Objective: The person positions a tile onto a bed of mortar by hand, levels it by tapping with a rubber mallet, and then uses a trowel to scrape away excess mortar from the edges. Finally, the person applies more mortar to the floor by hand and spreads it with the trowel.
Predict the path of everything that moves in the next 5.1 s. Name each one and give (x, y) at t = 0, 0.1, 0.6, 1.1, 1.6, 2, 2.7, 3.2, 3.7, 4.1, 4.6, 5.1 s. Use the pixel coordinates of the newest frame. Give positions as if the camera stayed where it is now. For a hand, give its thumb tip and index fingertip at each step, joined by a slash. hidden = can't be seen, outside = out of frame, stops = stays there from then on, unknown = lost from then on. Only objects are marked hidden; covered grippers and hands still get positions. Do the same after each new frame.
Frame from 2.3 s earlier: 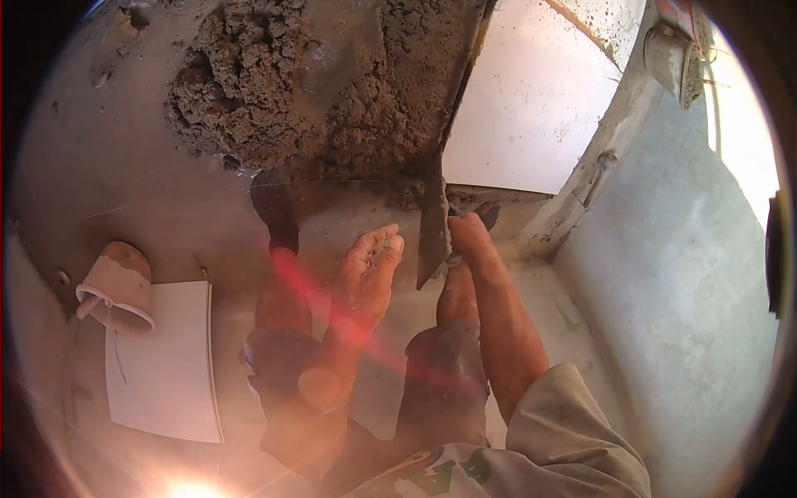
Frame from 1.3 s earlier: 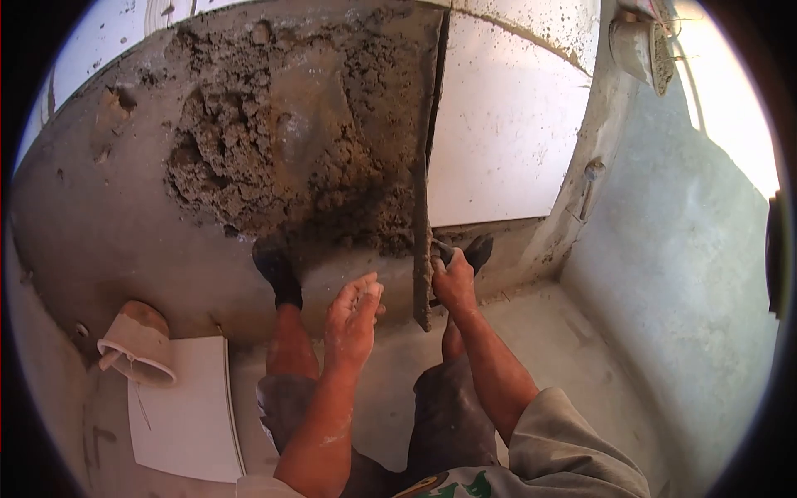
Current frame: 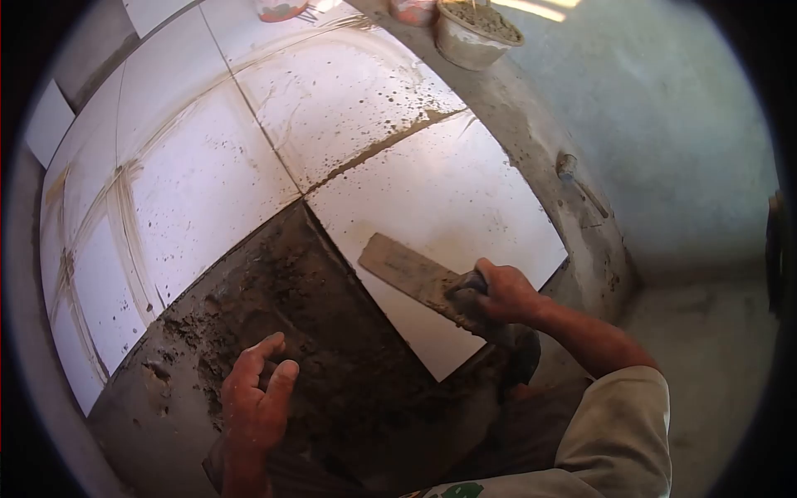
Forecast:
rectangular mortar trowel: (436, 289) (481, 266) (609, 252) (603, 275) (638, 252) (536, 157) (547, 173) (611, 246) (604, 258) (608, 290) hidden hidden
left hand: (296, 367)/(278, 340) (317, 358)/(292, 331) (454, 264)/(430, 239) (464, 224)/(426, 198) (458, 199)/(417, 195) stops
right hand: (475, 295)/(483, 278) (516, 287)/(528, 276) (616, 266)/(625, 262) (611, 289)/(622, 282) (638, 261)/(639, 264) (544, 146)/(547, 152) (553, 179)/(560, 179) (615, 262)/(622, 258) (617, 279)/(622, 278) (618, 309)/(621, 303) (553, 203)/(552, 181) (461, 124)/(461, 107)

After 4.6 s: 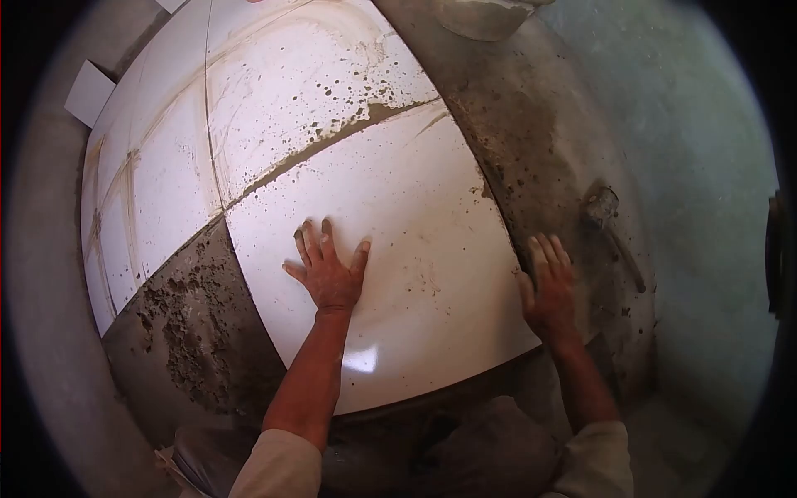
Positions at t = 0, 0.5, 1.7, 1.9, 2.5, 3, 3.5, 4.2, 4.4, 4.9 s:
rubber mallet with wooden handle: (611, 230) (611, 230) (611, 230) (611, 230) (611, 230) (611, 211) (613, 217) (409, 229) (462, 201) (403, 210)
left hand: (367, 245)/(324, 223) (365, 247)/(323, 223) (352, 245)/(318, 224) (341, 249)/(312, 224) (336, 243)/(295, 221) (347, 245)/(300, 219) (348, 245)/(300, 217) unknown
right hand: (525, 276)/(535, 241) (413, 124)/(421, 98) (422, 158)/(422, 135) (421, 157)/(421, 135) (382, 179)/(379, 149) (581, 203)/(595, 179) (611, 225)/(620, 221) (409, 257)/(405, 280) (450, 235)/(437, 263) (394, 242)/(406, 260)

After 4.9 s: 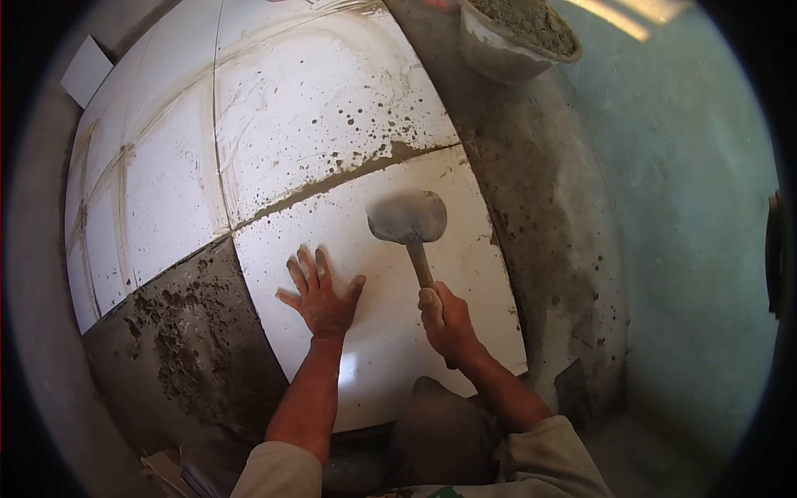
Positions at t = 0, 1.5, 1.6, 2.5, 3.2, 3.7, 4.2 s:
rubber mallet with wooden handle: (416, 249) (409, 253) (421, 264) (424, 248) (411, 247) (374, 259) (369, 260)
right hand: (423, 292)/(427, 304) (422, 296)/(438, 305) (426, 303)/(440, 310) (443, 287)/(442, 313) (431, 284)/(434, 304) (402, 305)/(423, 305) (390, 291)/(415, 291)

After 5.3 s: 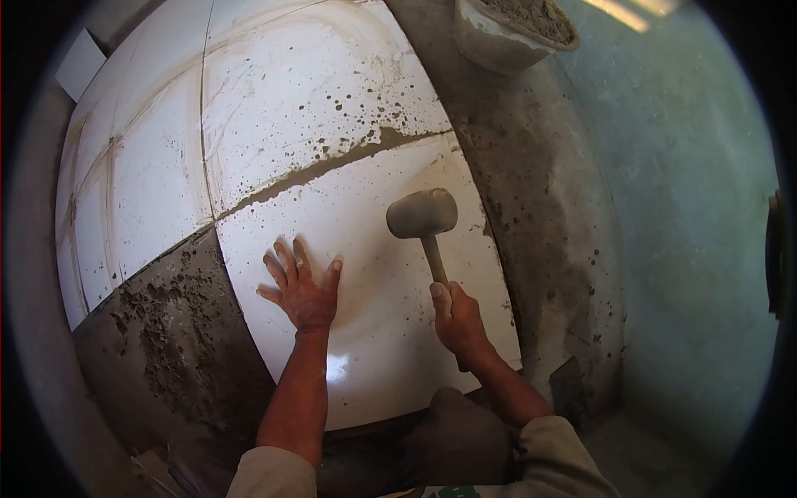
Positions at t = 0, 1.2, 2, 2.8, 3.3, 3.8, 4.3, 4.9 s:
rubber mallet with wooden handle: (430, 244) (367, 277) (616, 362) (505, 308) (476, 296) (449, 300) (501, 309) (443, 287)
right hand: (433, 290)/(440, 304) (400, 318)/(427, 319) (596, 381)/(584, 390) (509, 356)/(493, 364) (479, 344)/(474, 350) (454, 347)/(455, 353) (503, 355)/(489, 364) (449, 332)/(452, 338)

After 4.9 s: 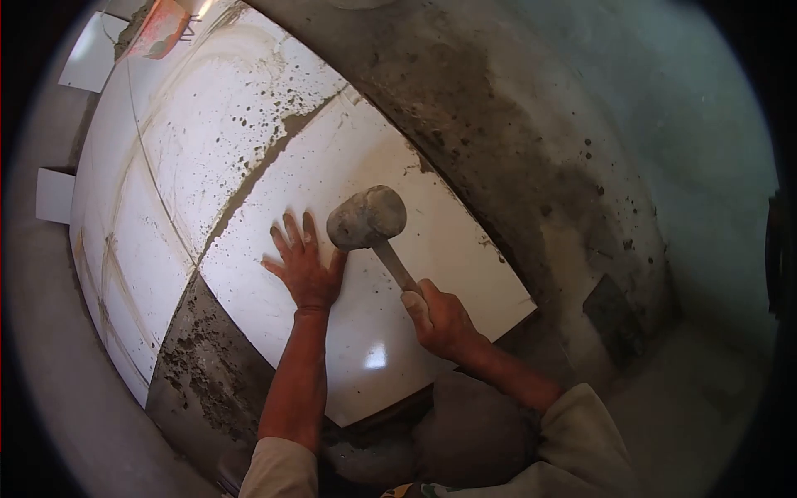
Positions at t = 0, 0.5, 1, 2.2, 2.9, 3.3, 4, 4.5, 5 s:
rubber mallet with wooden handle: (384, 250) (392, 280) (412, 282) (426, 281) (454, 288) (426, 322) (454, 293) (424, 278) (496, 253)
right hand: (403, 298)/(419, 302) (420, 328)/(435, 328) (437, 330)/(450, 332) (444, 327)/(458, 327) (461, 338)/(470, 337) (453, 359)/(463, 358) (466, 338)/(469, 343) (434, 319)/(445, 321) (481, 305)/(466, 319)

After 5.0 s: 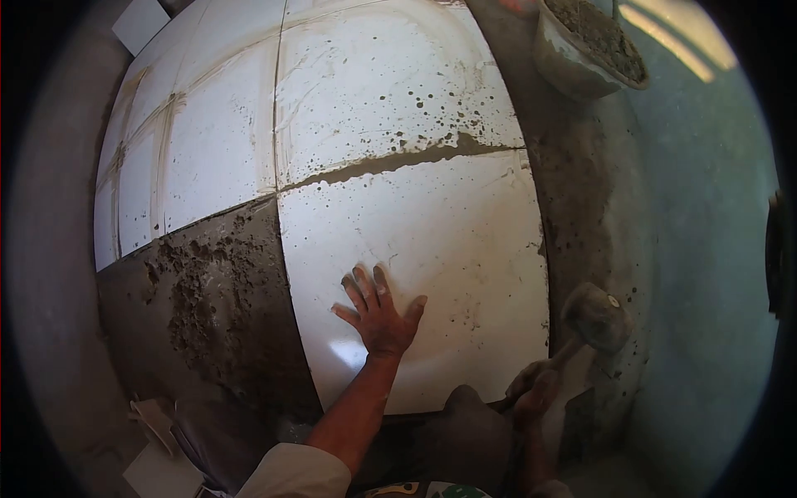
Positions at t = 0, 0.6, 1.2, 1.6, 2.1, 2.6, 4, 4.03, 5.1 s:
rubber mallet with wooden handle: (578, 341) (544, 320) (481, 283) (364, 240) (320, 236) (360, 251) (361, 257) (370, 261) (387, 300)
right hand: (555, 370)/(530, 375) (534, 356)/(516, 364) (474, 324)/(478, 321) (380, 273)/(399, 271) (350, 268)/(364, 260) (358, 283)/(379, 273) (380, 288)/(402, 283) (388, 291)/(411, 287) (399, 330)/(421, 328)

